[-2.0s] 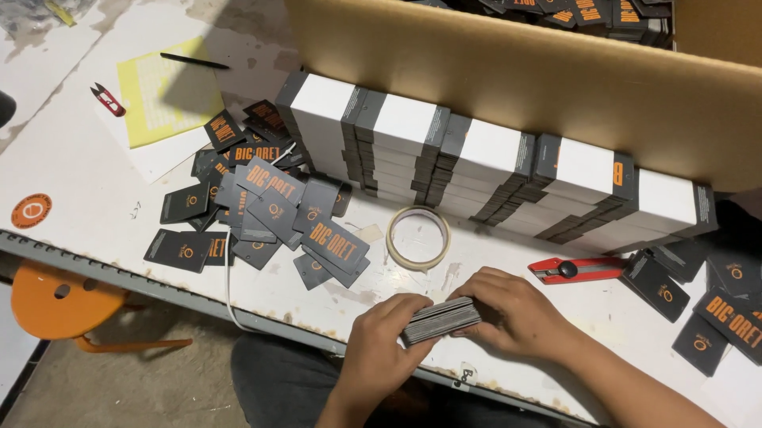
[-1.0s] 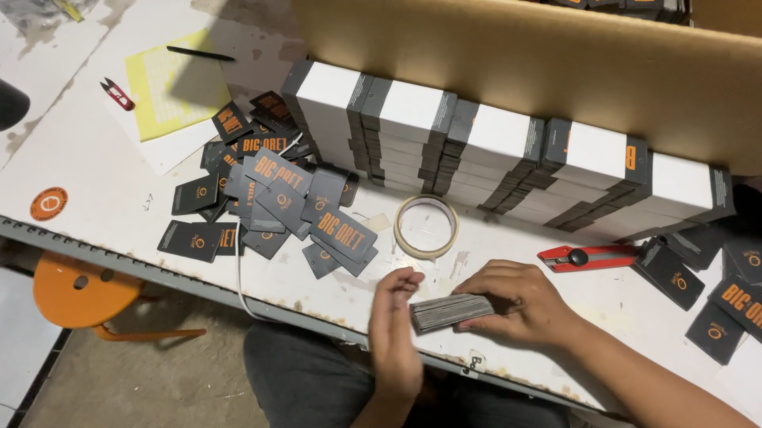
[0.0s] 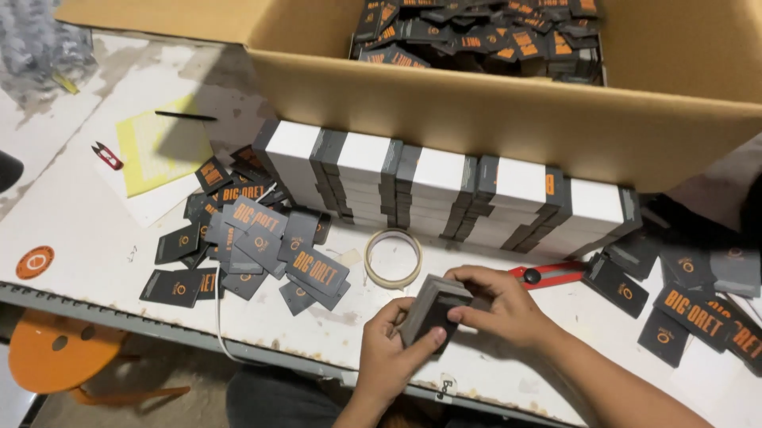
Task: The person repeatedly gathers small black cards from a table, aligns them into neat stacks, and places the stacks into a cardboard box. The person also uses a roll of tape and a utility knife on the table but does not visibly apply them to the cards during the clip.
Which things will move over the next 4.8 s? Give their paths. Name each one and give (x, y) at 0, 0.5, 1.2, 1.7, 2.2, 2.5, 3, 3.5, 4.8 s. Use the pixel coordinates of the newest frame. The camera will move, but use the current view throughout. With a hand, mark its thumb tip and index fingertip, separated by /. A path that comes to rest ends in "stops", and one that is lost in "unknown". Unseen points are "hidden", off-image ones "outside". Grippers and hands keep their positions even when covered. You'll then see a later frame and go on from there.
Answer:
stack of black cards: (433, 313) (435, 308) (426, 295) (431, 290) (435, 289) (434, 293) stops
left hand: (441, 330)/(430, 308) (443, 314)/(454, 286) (432, 293)/(425, 277) (427, 292)/(415, 272) (418, 297)/(407, 282) (438, 301)/(429, 283) (435, 298)/(411, 287) (433, 297)/(426, 276) (410, 301)/(428, 282)
right hand: (450, 314)/(443, 287) (461, 313)/(448, 250) (440, 292)/(442, 284) (460, 274)/(453, 271) (456, 273)/(456, 271) (454, 280)/(449, 273) (453, 276)/(451, 270) stops

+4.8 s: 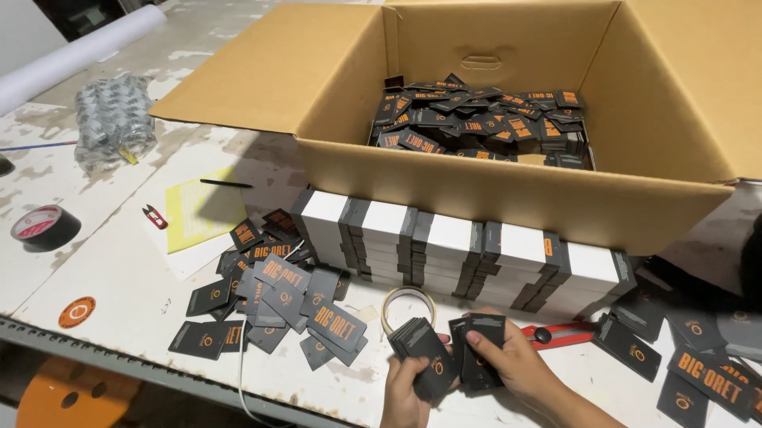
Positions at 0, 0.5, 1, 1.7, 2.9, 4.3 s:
stack of black cards: (452, 354) (453, 356) (452, 353) (455, 348) (459, 353) (460, 370)
left hand: (426, 357)/(443, 339) (438, 361)/(429, 349) (448, 353)/(448, 340) (433, 343)/(427, 331) (445, 350)/(439, 351) (398, 349)/(369, 337)
right hand: (469, 332)/(465, 322) (469, 333)/(465, 335) (469, 336)/(466, 337) (483, 321)/(477, 320) (470, 332)/(459, 325) (474, 361)/(457, 337)

